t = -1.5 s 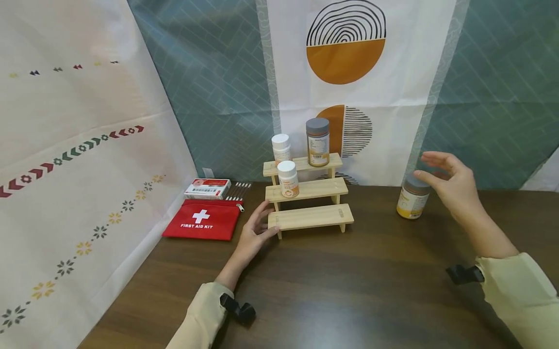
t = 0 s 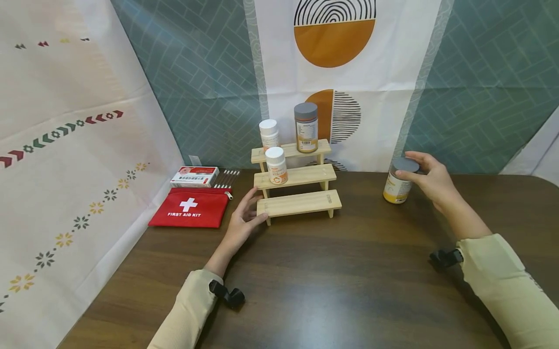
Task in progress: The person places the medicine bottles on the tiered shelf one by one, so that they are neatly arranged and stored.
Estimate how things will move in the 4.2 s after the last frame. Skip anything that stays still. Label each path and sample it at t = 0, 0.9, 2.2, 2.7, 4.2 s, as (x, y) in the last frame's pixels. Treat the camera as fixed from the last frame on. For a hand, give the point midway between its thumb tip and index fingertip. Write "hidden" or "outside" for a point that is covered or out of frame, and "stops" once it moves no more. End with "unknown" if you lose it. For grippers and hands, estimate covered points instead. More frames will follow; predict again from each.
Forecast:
gray-capped bottle with white and yellow label: (399, 181) (400, 181) (397, 164) (367, 146) (311, 156)
right hand: (399, 159) (398, 162) (400, 145) (368, 125) (306, 137)

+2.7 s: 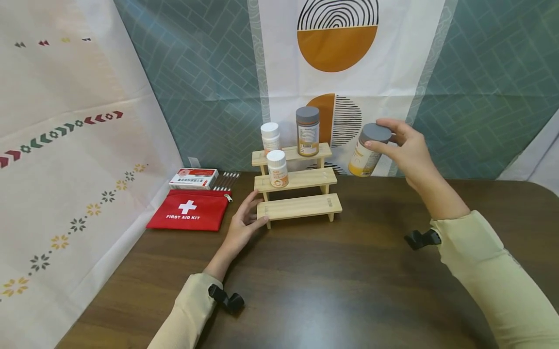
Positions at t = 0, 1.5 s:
gray-capped bottle with white and yellow label: (369, 150) (313, 160)
right hand: (370, 130) (307, 141)

